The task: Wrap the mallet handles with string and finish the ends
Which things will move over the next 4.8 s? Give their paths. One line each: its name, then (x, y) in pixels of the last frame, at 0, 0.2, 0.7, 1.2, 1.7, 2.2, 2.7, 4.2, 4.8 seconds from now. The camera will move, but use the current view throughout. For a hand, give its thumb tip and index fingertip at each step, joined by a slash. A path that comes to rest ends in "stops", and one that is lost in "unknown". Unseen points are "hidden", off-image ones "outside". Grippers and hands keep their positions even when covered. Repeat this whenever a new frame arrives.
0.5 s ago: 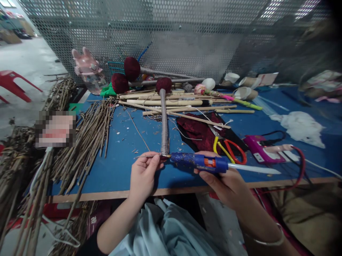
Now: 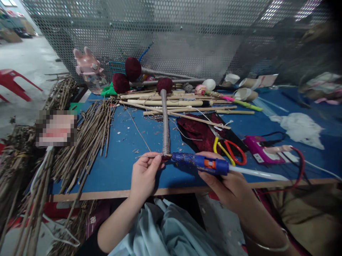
blue hot glue gun: (199, 164) (200, 164) (233, 161) (257, 80) (260, 91) (264, 117) stops
left hand: (161, 155)/(160, 156) (161, 156)/(160, 156) (160, 155)/(159, 156) (161, 155)/(160, 157) (164, 156)/(162, 157) (165, 156)/(165, 154) (150, 148)/(142, 129) (195, 138)/(182, 135) (194, 140)/(181, 137)
right hand: (202, 172)/(195, 159) (202, 172)/(196, 158) (227, 165)/(228, 144) (258, 87)/(262, 78) (231, 114)/(228, 104) (167, 158)/(161, 151) (164, 154)/(160, 157) (197, 167)/(191, 168) (203, 147)/(199, 149)

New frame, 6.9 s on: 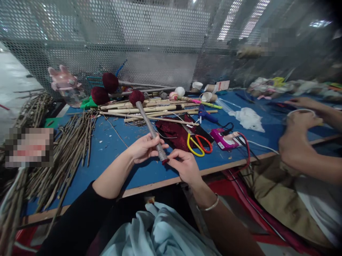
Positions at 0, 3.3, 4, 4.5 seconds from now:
string-wrapped mallet with maroon head: (149, 124) hidden (129, 117) (136, 117)
long thin wooden stick: hidden hidden (189, 102) (183, 114)
right hand: (166, 159)/(168, 162) (48, 118)/(45, 118) (170, 111)/(168, 114) (172, 123)/(166, 129)

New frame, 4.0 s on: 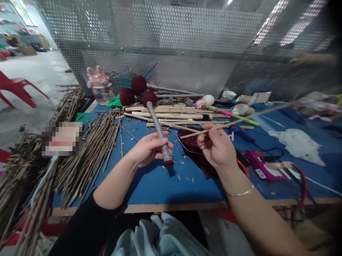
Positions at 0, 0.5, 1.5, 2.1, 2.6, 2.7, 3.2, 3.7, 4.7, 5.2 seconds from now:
string-wrapped mallet with maroon head: (158, 126) (164, 127) (161, 125) (160, 125) (163, 125) (163, 125) (159, 126) (155, 126) (153, 133) (151, 134)
scissors with yellow and red handles: (243, 167) (243, 167) (243, 167) (243, 167) (243, 167) (243, 167) (243, 167) (243, 167) (243, 167) (235, 167)
long thin wooden stick: (238, 122) (234, 137) (200, 138) (212, 133) (231, 135) (230, 134) (204, 138) (206, 133) (180, 138) (180, 138)
left hand: (169, 141)/(169, 135) (175, 142)/(170, 136) (169, 140)/(172, 131) (170, 139)/(171, 131) (173, 141)/(171, 133) (172, 141)/(171, 134) (169, 142)/(171, 132) (164, 142)/(168, 129) (160, 155)/(154, 140) (156, 157)/(159, 149)
right hand: (209, 128)/(203, 129) (215, 145)/(204, 150) (192, 141)/(188, 147) (208, 132)/(203, 139) (201, 148)/(192, 152) (199, 147)/(192, 151) (196, 141)/(190, 147) (201, 135)/(197, 141) (231, 128)/(231, 123) (221, 161)/(223, 149)

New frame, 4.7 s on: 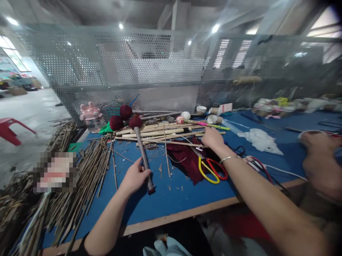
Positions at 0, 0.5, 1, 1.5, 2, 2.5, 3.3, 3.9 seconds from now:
scissors with yellow and red handles: (208, 164) (207, 166) (225, 195) (201, 207) (187, 204) (178, 196) (172, 187) (171, 183)
left hand: (151, 170)/(144, 157) (147, 172)/(149, 165) (156, 187)/(156, 177) (149, 184)/(151, 184) (147, 174)/(156, 167) (141, 175)/(150, 154) (140, 177)/(148, 155) (139, 162)/(145, 154)
right hand: (205, 136)/(205, 132) (205, 166)/(205, 155) (227, 197)/(218, 182) (198, 210)/(196, 190) (186, 215)/(184, 191) (179, 212)/(175, 185) (178, 206)/(169, 174) (176, 199)/(167, 173)

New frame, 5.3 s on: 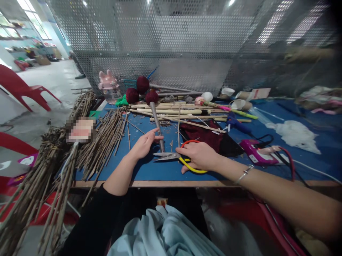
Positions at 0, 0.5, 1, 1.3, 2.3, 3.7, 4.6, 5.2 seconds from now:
string-wrapped mallet with maroon head: (157, 122) (157, 125) (153, 124) (153, 124) (177, 124) (145, 112) (174, 127) (179, 117)
scissors with yellow and red handles: (181, 156) (205, 162) (230, 171) (239, 165) (224, 153) stops
left hand: (154, 132)/(160, 129) (155, 133)/(161, 130) (163, 143)/(162, 136) (161, 142)/(157, 131) (158, 147)/(176, 160) (159, 135)/(155, 129) (177, 160)/(179, 152) (183, 162)/(170, 168)
right hand: (180, 173)/(179, 153) (192, 167)/(193, 154) (231, 174)/(228, 165) (237, 169)/(237, 161) (174, 107)/(176, 111) (169, 142)/(165, 150) (178, 126)/(171, 131) (167, 113)/(169, 125)

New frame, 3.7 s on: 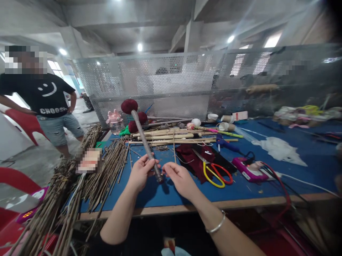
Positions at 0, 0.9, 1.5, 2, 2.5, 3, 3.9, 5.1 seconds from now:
string-wrapped mallet with maroon head: (145, 142) (167, 152) (171, 143) (179, 150) (188, 148) (188, 147) (178, 142) (180, 147)
left hand: (157, 159)/(154, 154) (171, 180)/(174, 173) (179, 182)/(169, 190) (188, 218)/(175, 218) (176, 188)/(167, 196) (183, 205)/(172, 214) (180, 208)/(169, 214) (177, 216)/(165, 221)
right hand: (165, 165)/(162, 172) (170, 151)/(166, 155) (162, 141)/(164, 151) (174, 139)/(175, 153) (185, 135)/(183, 151) (182, 142)/(185, 162) (185, 144)/(174, 161) (186, 145)/(173, 157)

